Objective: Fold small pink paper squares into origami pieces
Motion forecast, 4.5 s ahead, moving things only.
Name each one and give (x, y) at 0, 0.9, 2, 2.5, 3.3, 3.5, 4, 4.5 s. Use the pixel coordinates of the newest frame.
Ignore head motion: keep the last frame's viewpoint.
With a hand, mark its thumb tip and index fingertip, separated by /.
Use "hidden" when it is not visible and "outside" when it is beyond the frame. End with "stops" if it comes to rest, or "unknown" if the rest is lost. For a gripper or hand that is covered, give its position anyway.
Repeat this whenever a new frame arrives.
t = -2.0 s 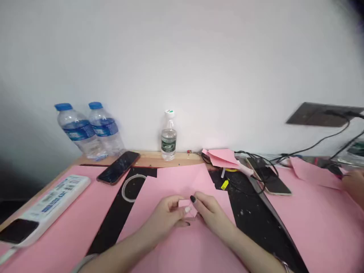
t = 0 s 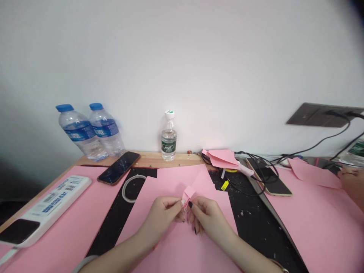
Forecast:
small folded pink origami paper: (188, 198) (187, 196) (189, 201) (189, 201) (184, 191) (188, 193) stops
left hand: (188, 201)/(187, 218) (185, 198)/(184, 212) (184, 197)/(185, 193) (187, 200)/(185, 193) (181, 191)/(179, 195) (186, 194)/(182, 203) (188, 197)/(185, 206) (186, 194)/(182, 202)
right hand: (189, 203)/(192, 217) (186, 205)/(192, 210) (195, 198)/(196, 201) (192, 198)/(191, 195) (193, 194)/(192, 193) (192, 195)/(194, 206) (193, 193)/(194, 205) (197, 193)/(194, 185)

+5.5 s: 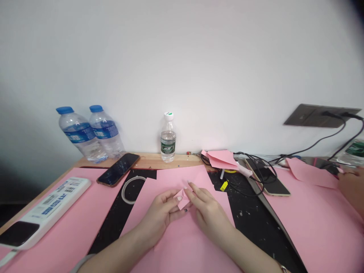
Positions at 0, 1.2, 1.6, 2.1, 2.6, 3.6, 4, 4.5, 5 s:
left hand: (183, 195)/(186, 193) (184, 198)/(186, 192) (180, 204)/(188, 195) (179, 207)/(188, 195) (176, 202)/(187, 196) (184, 198)/(181, 216) (184, 201)/(181, 218) (185, 202)/(181, 220) (185, 201)/(181, 221)
right hand: (199, 207)/(183, 189) (188, 201)/(189, 207) (189, 202)/(189, 207) (187, 208)/(188, 202) (186, 206)/(189, 203) (189, 202)/(190, 202) (188, 201)/(190, 204) (188, 202)/(190, 204) (186, 203)/(187, 204)

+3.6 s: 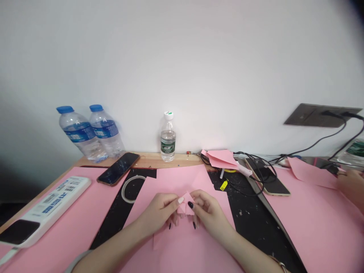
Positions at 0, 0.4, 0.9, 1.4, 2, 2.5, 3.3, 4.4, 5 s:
left hand: (183, 197)/(180, 216) (184, 200)/(181, 217) (184, 202)/(181, 219) (184, 200)/(181, 221) (185, 202)/(180, 221) (186, 203)/(180, 221) (186, 208)/(176, 219) (182, 193)/(190, 190) (188, 203)/(196, 192)
right hand: (188, 201)/(190, 201) (188, 200)/(190, 203) (188, 201)/(189, 203) (185, 203)/(187, 203) (183, 209)/(187, 210) (184, 208)/(189, 210) (183, 212)/(189, 212) (191, 196)/(188, 199) (190, 201)/(193, 189)

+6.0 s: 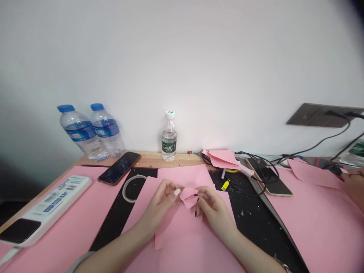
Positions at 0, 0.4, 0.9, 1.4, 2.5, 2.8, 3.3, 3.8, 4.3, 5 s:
small folded pink origami paper: (189, 198) (188, 205) (187, 207) (188, 206) (190, 200) (190, 200) (185, 200) (185, 200) (187, 209) (190, 200)
left hand: (180, 190)/(179, 190) (187, 199)/(187, 196) (187, 199)/(181, 209) (189, 199)/(196, 204) (190, 200)/(198, 199) (193, 202)/(197, 203) (188, 198)/(193, 202) (188, 197)/(192, 200) (194, 208)/(189, 210) (186, 198)/(193, 195)
right hand: (198, 198)/(195, 195) (195, 201)/(188, 197) (190, 201)/(188, 202) (194, 200)/(189, 199) (200, 201)/(192, 194) (201, 200)/(193, 197) (199, 207)/(187, 196) (200, 203)/(191, 190) (194, 202)/(202, 213) (191, 199)/(195, 205)

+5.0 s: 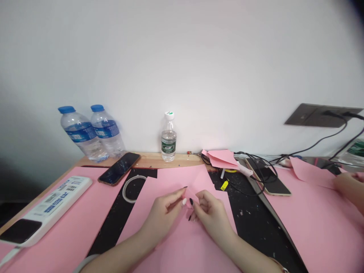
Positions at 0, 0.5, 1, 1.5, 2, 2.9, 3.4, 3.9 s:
left hand: (186, 198)/(192, 195) (183, 200)/(194, 201) (182, 206)/(189, 191) (181, 204)/(187, 191) (180, 202)/(186, 191) (183, 205)/(184, 200) (182, 200)/(185, 194) (181, 201)/(187, 196)

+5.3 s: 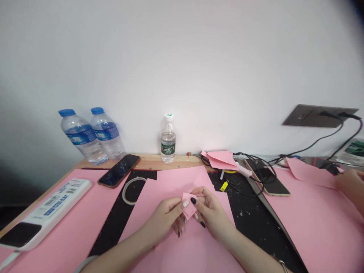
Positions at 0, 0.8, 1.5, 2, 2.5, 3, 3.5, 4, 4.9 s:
small folded pink origami paper: (189, 205) (187, 207) (187, 207) (189, 209) (188, 208) (188, 203) (188, 202) (187, 196) (180, 194)
left hand: (189, 200)/(188, 216) (192, 208)/(194, 214) (191, 207)/(189, 219) (192, 211)/(191, 221) (192, 210)/(190, 220) (189, 205)/(186, 214) (190, 204)/(188, 213) (186, 199)/(186, 208) (175, 197)/(169, 209)
right hand: (194, 196)/(193, 197) (191, 197)/(194, 203) (189, 199)/(195, 208) (189, 201)/(196, 212) (190, 200)/(196, 209) (192, 197)/(197, 208) (192, 197)/(197, 208) (193, 195)/(196, 202) (194, 194)/(197, 201)

